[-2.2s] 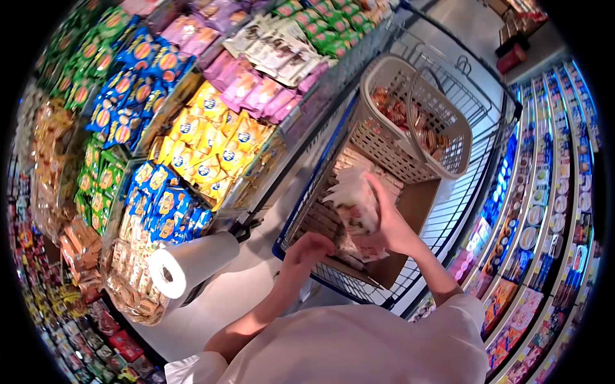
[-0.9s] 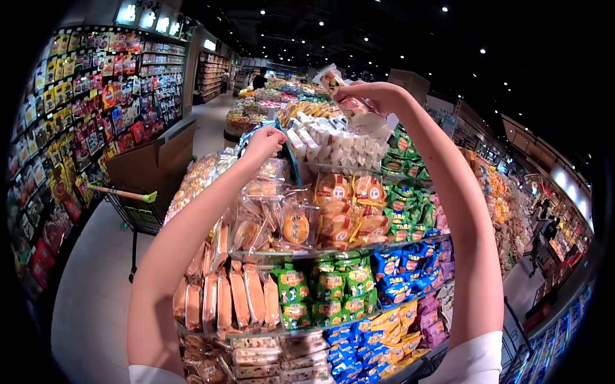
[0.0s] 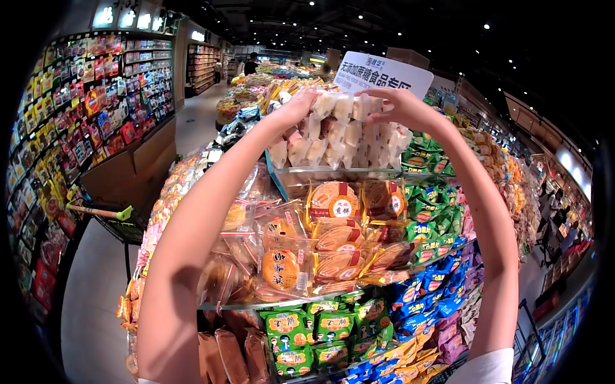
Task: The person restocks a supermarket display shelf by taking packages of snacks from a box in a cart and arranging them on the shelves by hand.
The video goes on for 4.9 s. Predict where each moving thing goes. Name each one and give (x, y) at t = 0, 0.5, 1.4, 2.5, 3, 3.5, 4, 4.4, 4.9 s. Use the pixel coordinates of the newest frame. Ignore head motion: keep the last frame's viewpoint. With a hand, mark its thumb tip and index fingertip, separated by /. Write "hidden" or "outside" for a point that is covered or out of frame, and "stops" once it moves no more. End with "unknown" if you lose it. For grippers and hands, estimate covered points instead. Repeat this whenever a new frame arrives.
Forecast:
bunch of clear-wrapped nougat snack packs: (336, 108) (339, 106) (314, 117) (336, 108) (336, 108) (336, 108) hidden hidden hidden
left hand: (320, 84)/(316, 83) (324, 88)/(316, 91) (307, 114)/(300, 123) (321, 84)/(317, 90) (298, 68)/(299, 73) unknown
right hand: (367, 119)/(360, 95) (365, 98)/(368, 82) (325, 121)/(315, 100) (371, 65)/(374, 66) (435, 128)/(433, 126) (538, 340)/(543, 333) unknown

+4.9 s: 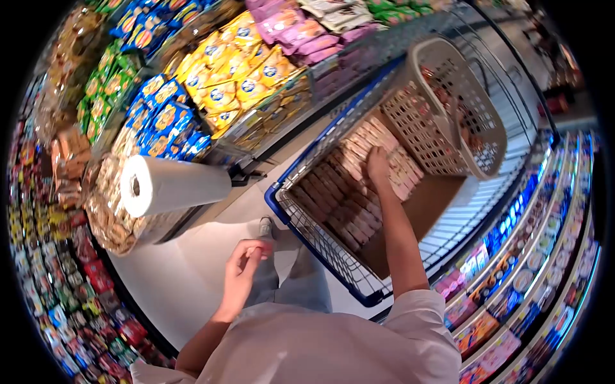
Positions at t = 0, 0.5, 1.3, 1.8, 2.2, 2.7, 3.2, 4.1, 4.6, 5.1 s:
clear-wrapped nougat snack pack: hidden (361, 153) (356, 220) (277, 219) (275, 225) (261, 232) (249, 225) (248, 228) (252, 230) (262, 230)
left hand: (259, 250)/(266, 247) (193, 278)/(203, 277) (249, 350)/(259, 349) (220, 333)/(231, 328) (207, 331)/(218, 324) (204, 330)/(214, 322) (206, 330)/(216, 323) (170, 340)/(183, 325) (196, 353)/(198, 348) (204, 358)/(209, 354)
right hand: (361, 163)/(373, 151) (367, 172)/(376, 145) (346, 243)/(364, 229) (270, 246)/(290, 227) (267, 250)/(290, 234) (257, 255)/(276, 238) (247, 247)/(262, 231) (246, 250)/(259, 236) (251, 252)/(261, 238) (260, 246)/(271, 235)

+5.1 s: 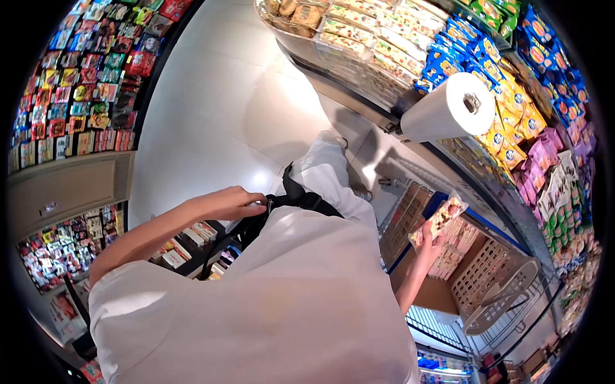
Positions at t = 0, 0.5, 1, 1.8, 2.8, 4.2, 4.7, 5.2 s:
clear-wrapped nougat snack pack: (439, 219) (437, 210) (435, 209) outside hidden hidden hidden hidden
left hand: (263, 209)/(261, 205) (254, 243)/(268, 203) (252, 249)/(267, 204) outside unknown
right hand: (429, 223)/(431, 223) (427, 214)/(430, 215) (425, 214)/(429, 213) (316, 3)/outside unknown

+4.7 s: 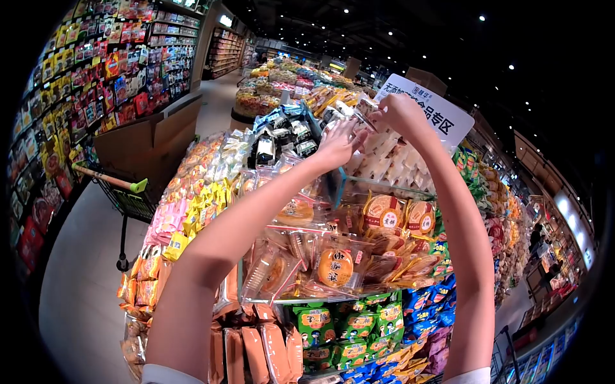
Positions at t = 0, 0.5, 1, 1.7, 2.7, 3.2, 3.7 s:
clear-wrapped nougat snack pack: (369, 108) (374, 105) (368, 93) (365, 125) hidden hidden (415, 105)
clear-wrapped nougat snack pack: (342, 123) (344, 132) (344, 127) (343, 119) (354, 124) stops
left hand: (368, 134)/(353, 119) (343, 120)/(333, 113) (368, 136)/(352, 119) (356, 121)/(352, 109) (351, 121)/(341, 109) (346, 115)/(333, 106) (344, 130)/(330, 119)
right hand: (374, 119)/(385, 115) (380, 98)/(386, 95) (371, 110)/(379, 99) (363, 126)/(369, 120) (391, 155)/(399, 144) (356, 133)/(358, 116) (430, 120)/(437, 112)

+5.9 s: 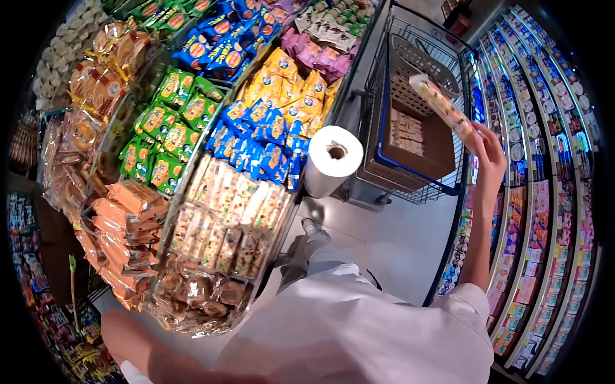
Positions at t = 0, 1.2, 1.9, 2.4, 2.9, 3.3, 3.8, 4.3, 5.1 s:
clear-wrapped nougat snack pack: hidden (438, 117) (422, 107) hidden hidden hidden hidden hidden hidden
clear-wrapped nut snack bar with green label: hidden hidden hidden (225, 193) (225, 193) (212, 193) (186, 255) (193, 255) (187, 239)

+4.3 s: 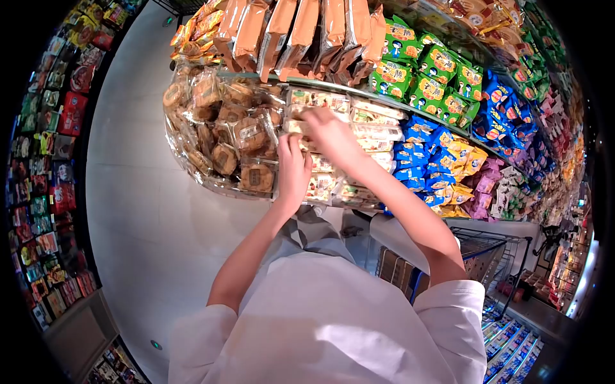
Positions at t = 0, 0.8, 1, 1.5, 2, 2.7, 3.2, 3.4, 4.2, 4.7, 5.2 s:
clear-wrapped nut snack bar with green label: (306, 129) (314, 111) (324, 111) hidden hidden hidden hidden hidden hidden hidden hidden
clear-wrapped nut snack bar with green label: hidden (384, 120) (373, 120) (378, 115) (315, 124) stops
left hand: (308, 154)/(301, 134) (313, 133)/(316, 116) (307, 128)/(312, 114) (312, 127)/(311, 110) (291, 116)/(297, 105) (297, 92)/(291, 95) (316, 164)/(313, 153) (313, 153)/(314, 141) (290, 196)/(290, 190) (300, 178)/(304, 165) (294, 190)/(296, 179)
right hand: (316, 129)/(310, 117) (346, 110)/(355, 106) (378, 129)/(384, 120) (385, 133)/(389, 120) (331, 141)/(325, 124) (325, 143)/(326, 130) (368, 171)/(375, 157) (367, 170)/(370, 153) (320, 165)/(315, 151) (371, 183)/(375, 171) (372, 192)/(375, 178)

